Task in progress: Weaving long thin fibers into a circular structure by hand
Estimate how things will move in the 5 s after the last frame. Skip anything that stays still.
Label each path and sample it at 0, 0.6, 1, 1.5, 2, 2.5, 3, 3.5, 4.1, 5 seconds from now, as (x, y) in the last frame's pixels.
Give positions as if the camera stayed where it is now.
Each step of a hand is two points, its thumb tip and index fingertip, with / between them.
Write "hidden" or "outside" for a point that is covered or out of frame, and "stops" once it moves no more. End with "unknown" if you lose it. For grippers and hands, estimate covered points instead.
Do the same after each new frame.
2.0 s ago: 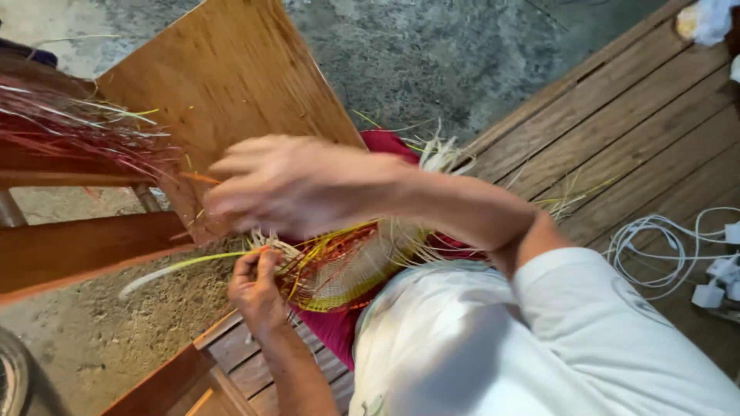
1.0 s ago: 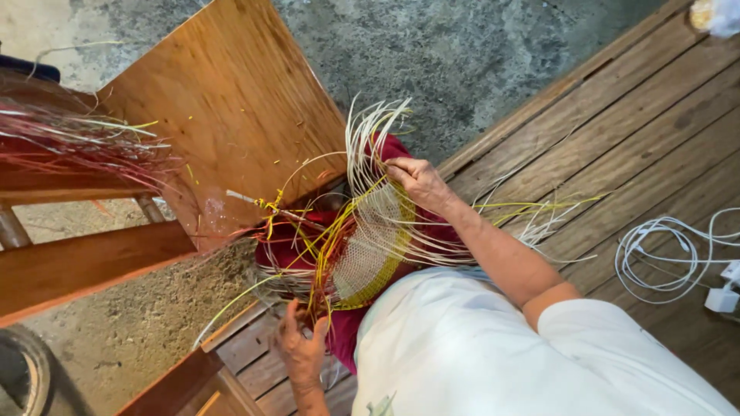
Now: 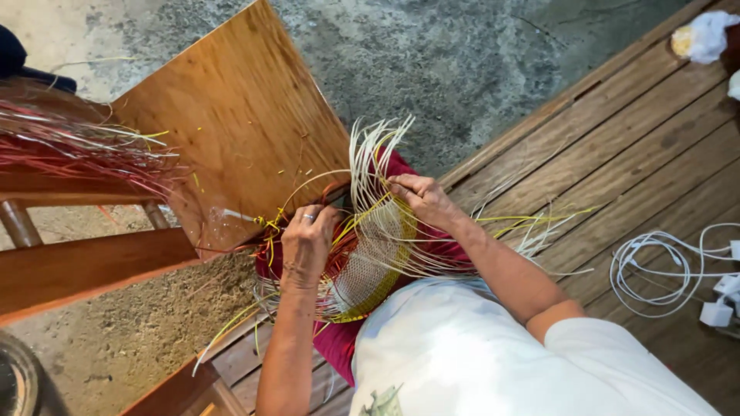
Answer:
circular woven fiber piece with long loose strands: (370, 257) (374, 258) (385, 255) (383, 255) stops
left hand: (335, 216)/(334, 211) (332, 211)/(333, 214) (398, 188)/(362, 194) (369, 155)/(357, 158) (47, 125)/(60, 150) (364, 215)/(352, 201) (358, 208)/(348, 203) (350, 224)/(347, 223) (352, 221)/(347, 222) (348, 243)/(354, 225)

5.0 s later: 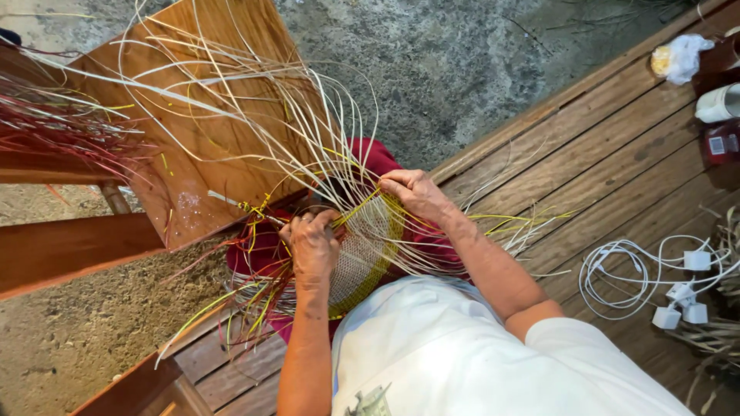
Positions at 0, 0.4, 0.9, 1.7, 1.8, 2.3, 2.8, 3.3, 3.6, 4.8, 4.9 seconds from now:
circular woven fiber piece with long loose strands: (361, 251) (361, 252) (358, 252) (360, 253) (359, 252) (357, 252) (355, 255) (356, 254) (355, 252) (356, 266) (355, 266)
left hand: (329, 236)/(336, 218) (332, 227)/(336, 215) (335, 219)/(333, 217) (347, 218)/(330, 203) (347, 217)/(330, 201) (340, 218)/(338, 209) (338, 217)/(337, 210) (340, 216)/(338, 210) (338, 214)/(339, 209) (337, 217)/(344, 200) (336, 213)/(344, 200)
right hand: (384, 185)/(378, 187) (384, 186)/(378, 188) (383, 187)/(377, 187) (385, 187)/(378, 188) (384, 188)/(377, 189) (384, 189)/(378, 190) (382, 184)/(378, 181) (390, 186)/(380, 183) (406, 205)/(394, 184) (361, 243)/(365, 250) (358, 246)/(361, 247)

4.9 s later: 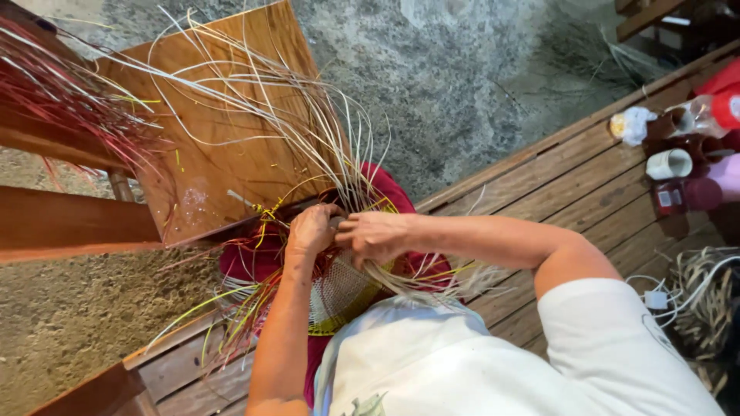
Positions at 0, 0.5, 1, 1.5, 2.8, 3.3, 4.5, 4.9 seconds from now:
circular woven fiber piece with long loose strands: (349, 278) (350, 267) (355, 268) (349, 267) (350, 270) (351, 264) (350, 272) (351, 271)
right hand: (357, 255)/(358, 258) (302, 21)/(312, 27) (386, 228)/(380, 193) (361, 222)/(365, 205) (192, 137)/(186, 94) (380, 189)/(377, 184) (344, 229)/(350, 222) (346, 229)/(348, 219)

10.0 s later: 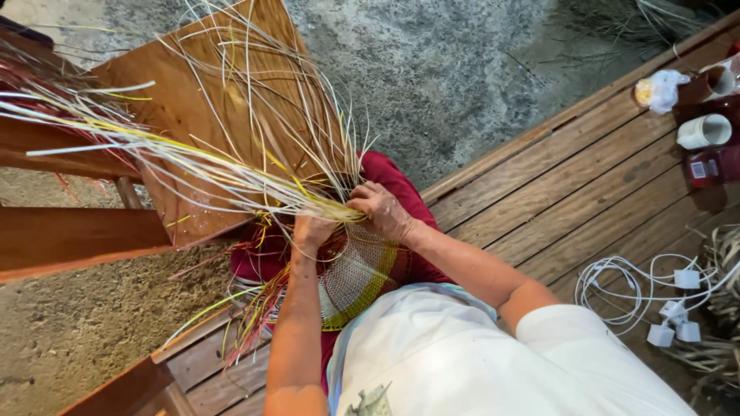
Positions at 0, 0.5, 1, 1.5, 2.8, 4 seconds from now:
left hand: (332, 212)/(331, 213) (350, 210)/(337, 210) (346, 215)/(336, 213) (336, 215)/(332, 210) (344, 216)/(340, 218) (322, 211)/(334, 213)

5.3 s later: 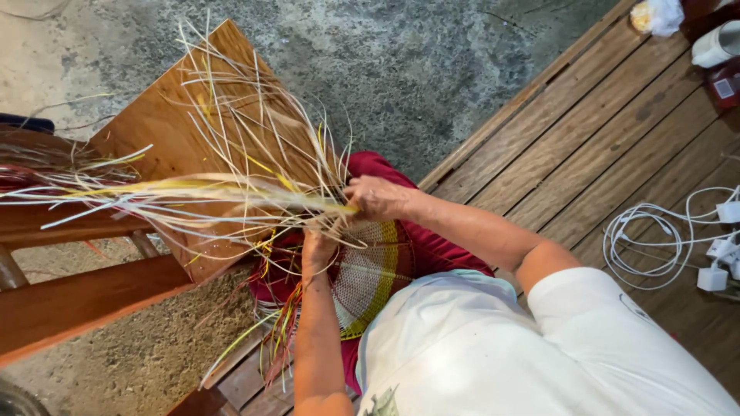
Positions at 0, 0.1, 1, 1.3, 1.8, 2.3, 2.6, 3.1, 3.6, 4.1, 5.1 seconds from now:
left hand: (349, 224)/(344, 218) (354, 220)/(352, 214) (346, 218)/(343, 212) (352, 217)/(351, 214) (342, 222)/(343, 213) (343, 216)/(335, 209) (331, 215)/(327, 203) (341, 218)/(342, 214) (326, 221)/(339, 204) (343, 216)/(344, 211) (341, 214)/(338, 212)
right hand: (346, 222)/(352, 217) (338, 215)/(350, 207) (351, 227)/(351, 215) (345, 213)/(352, 206) (348, 211)/(349, 204) (346, 212)/(347, 203) (344, 214)/(348, 205) (348, 213)/(358, 205) (343, 216)/(348, 206) (340, 209)/(345, 203) (343, 205)/(346, 195)

